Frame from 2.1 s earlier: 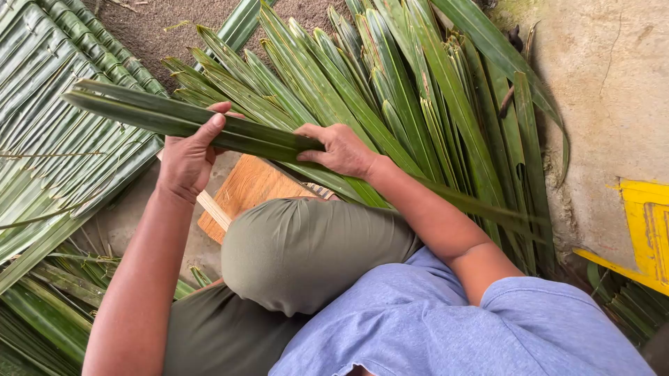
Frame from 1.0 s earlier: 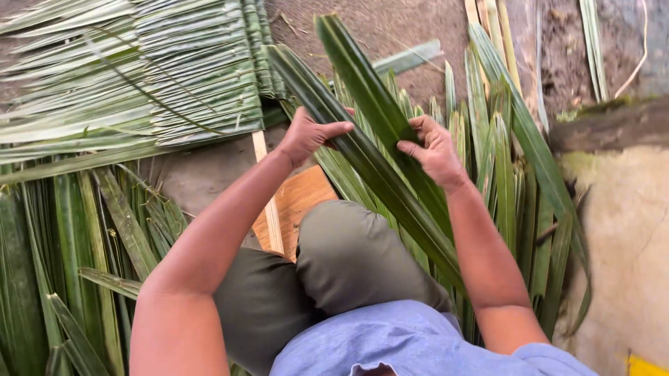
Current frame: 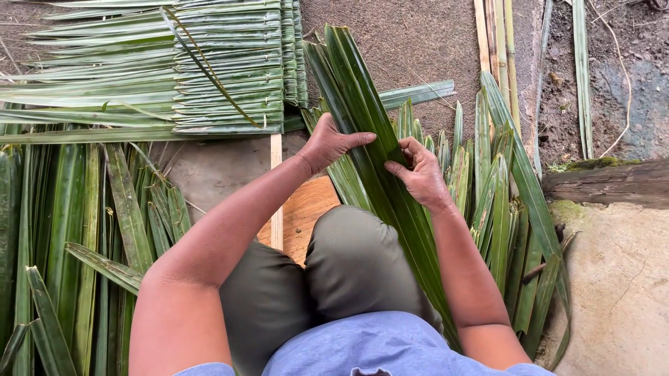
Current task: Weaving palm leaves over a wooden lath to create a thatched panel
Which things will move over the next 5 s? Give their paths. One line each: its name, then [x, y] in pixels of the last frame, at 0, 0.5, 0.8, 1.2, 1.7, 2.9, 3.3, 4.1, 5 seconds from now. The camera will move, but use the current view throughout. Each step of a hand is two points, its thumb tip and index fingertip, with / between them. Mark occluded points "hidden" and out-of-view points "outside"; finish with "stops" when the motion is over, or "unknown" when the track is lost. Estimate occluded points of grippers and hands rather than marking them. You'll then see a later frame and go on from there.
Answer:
long green palm leaf: [376, 175] [201, 141] [294, 190] [299, 178] [294, 176] [285, 169] [284, 170] [239, 179] [216, 184]
long green palm leaf: [400, 172] [206, 105] [297, 171] [297, 164] [291, 162] [283, 154] [282, 155] [237, 166] [210, 167]
left hand: [383, 137]/[373, 125] [294, 146]/[265, 119] [213, 197]/[205, 196] [230, 172]/[219, 174] [223, 171]/[213, 172] [259, 160]/[250, 164] [256, 159]/[250, 164] [257, 157]/[251, 166] [148, 200]/[161, 188]
right hand: [381, 164]/[389, 151] [357, 155]/[360, 145] [280, 183]/[276, 174] [285, 171]/[286, 165] [278, 169]/[282, 163] [289, 173]/[291, 158] [283, 162]/[290, 165] [266, 161]/[274, 161] [263, 159]/[268, 159]

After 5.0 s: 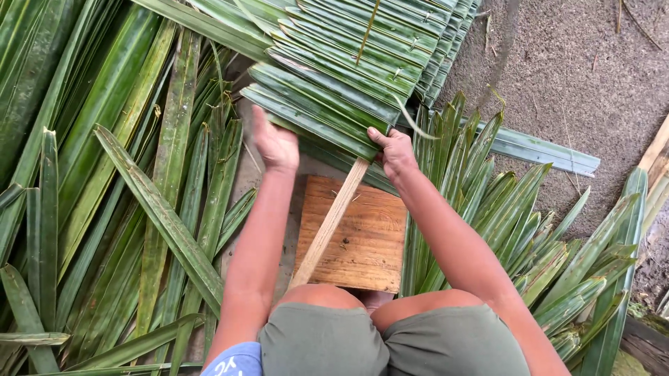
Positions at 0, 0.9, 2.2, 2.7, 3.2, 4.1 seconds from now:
long green palm leaf: [314, 127] [290, 120] [291, 122] [294, 121] [287, 126] [289, 124]
long green palm leaf: [319, 106] [299, 102] [300, 104] [304, 102] [296, 106] [297, 104]
left hand: [244, 109]/[258, 97] [360, 123]/[343, 124] [353, 124]/[342, 130] [359, 117]/[345, 123] [351, 123]/[338, 130] [352, 125]/[340, 131]
right hand: [371, 129]/[374, 129] [368, 134]/[373, 135] [374, 160]/[371, 164] [377, 155]/[372, 160] [386, 144]/[378, 150] [392, 129]/[392, 136]

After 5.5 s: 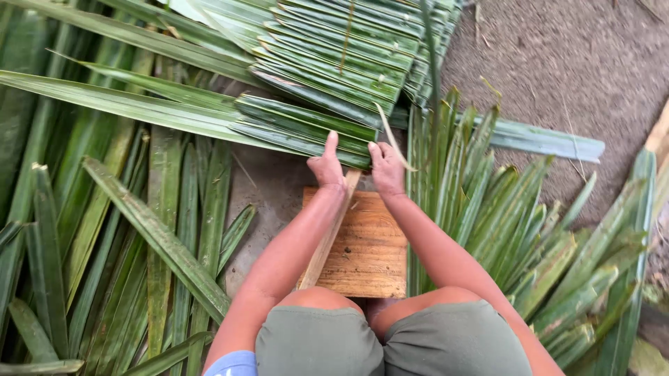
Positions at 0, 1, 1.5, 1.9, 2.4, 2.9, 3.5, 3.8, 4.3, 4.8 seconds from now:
long green palm leaf: [277, 138] [293, 145] [281, 142] [282, 136] [285, 131] [285, 128] [283, 121] [281, 120] [278, 122] [274, 120]
long green palm leaf: [284, 116] [300, 124] [288, 121] [290, 115] [293, 111] [292, 111] [291, 105] [289, 104] [286, 105] [281, 103]
thatched palm panel on wooden lath: [340, 63] [340, 63] [340, 63] [340, 63] [340, 63] [340, 63] [345, 80] [343, 81] [340, 81] [335, 78]
left hand: [342, 118]/[328, 139] [344, 141]/[338, 157] [347, 127]/[333, 146] [344, 127]/[335, 143] [348, 124]/[340, 133] [345, 124]/[337, 131] [350, 128]/[338, 123] [343, 120]/[339, 129] [359, 120]/[337, 133] [350, 125]/[336, 126]
right hand: [375, 145]/[368, 148] [384, 138]/[378, 130] [366, 161]/[361, 162] [370, 150]/[367, 155] [375, 146]/[367, 157] [389, 132]/[380, 145] [362, 127]/[369, 126] [360, 118]/[370, 120] [429, 107]/[416, 112] [360, 130]/[363, 126]

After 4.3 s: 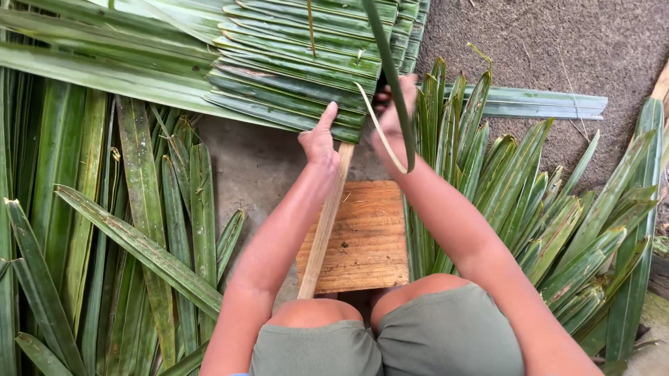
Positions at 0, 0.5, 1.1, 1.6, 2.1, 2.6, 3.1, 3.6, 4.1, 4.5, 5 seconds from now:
long green palm leaf: [251, 111] [248, 109] [245, 107] [241, 110] [235, 109] [241, 111] [243, 110] [242, 108] [243, 109] [242, 110] [241, 104]
long green palm leaf: [256, 91] [253, 90] [250, 89] [245, 92] [239, 91] [245, 92] [246, 91] [245, 90] [247, 90] [246, 92] [245, 85]
thin flexible stitching strip: [385, 52] [385, 52] [385, 52] [386, 60] [271, 252] [248, 279] [225, 318] [124, 287] [283, 247] [295, 181] [290, 174]
thatched palm panel on wooden lath: [305, 57] [300, 54] [295, 58] [284, 61] [275, 64] [280, 67] [285, 68] [285, 68] [291, 66] [298, 64] [294, 61]
left hand: [337, 98]/[317, 114] [328, 104]/[314, 107] [334, 101]/[322, 111] [322, 110]/[315, 109] [319, 109]/[310, 108] [324, 104]/[308, 118] [326, 107]/[317, 117] [330, 106]/[320, 115] [334, 100]/[313, 115] [329, 92]/[306, 119] [317, 111]/[310, 122]
right hand: [410, 74]/[397, 81] [341, 107]/[344, 103] [338, 105]/[343, 102] [313, 64]/[309, 43] [304, 24]/[303, 26] [338, 100]/[342, 100] [336, 103]/[341, 104] [332, 105]/[337, 107] [343, 108]/[348, 104] [339, 117]/[344, 104] [338, 119]/[342, 122]

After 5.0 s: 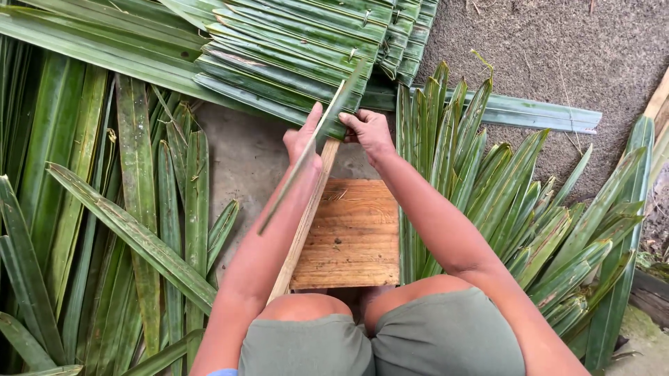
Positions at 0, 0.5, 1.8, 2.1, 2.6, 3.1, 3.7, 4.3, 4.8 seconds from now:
thin flexible stitching strip: [287, 186] [287, 186] [287, 186] [287, 186] [287, 186] [159, 90] [233, 110] [269, 108] [269, 109]
left hand: [319, 107]/[312, 118] [332, 123]/[326, 132] [332, 110]/[323, 120] [333, 106]/[323, 118] [327, 103]/[307, 115] [320, 102]/[303, 111] [326, 103]/[309, 114] [327, 110]/[312, 113] [328, 110]/[316, 113]
right hand: [340, 116]/[344, 120] [342, 111]/[347, 119] [340, 111]/[343, 117] [340, 110]/[342, 115] [340, 117]/[344, 101] [330, 119]/[333, 114] [341, 109]/[339, 116] stops

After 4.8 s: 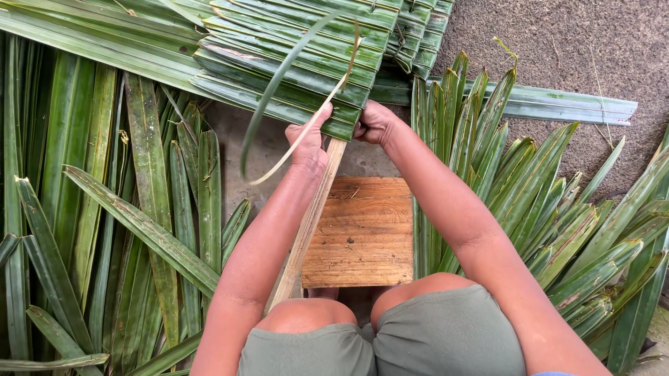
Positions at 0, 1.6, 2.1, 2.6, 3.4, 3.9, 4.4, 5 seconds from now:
thin flexible stitching strip: [259, 110] [336, 98] [328, 103] [310, 126] [290, 132] [308, 59] [353, 104] [224, 121]
thatched palm panel on wooden lath: [301, 57] [286, 9] [285, 23] [291, 20] [293, 41] [292, 41] [297, 43] [297, 34]
left hand: [332, 105]/[320, 109] [313, 105]/[316, 115] [312, 96]/[305, 113] [313, 97]/[304, 109] [317, 96]/[305, 106] [317, 98]/[310, 113] [324, 90]/[318, 112] [299, 102]/[315, 119]
right hand: [351, 106]/[348, 109] outside [274, 68]/[274, 60] [284, 88]/[283, 86] [305, 138]/[307, 141] [287, 129]/[298, 126] [313, 120]/[321, 161] [289, 191]/[294, 135]

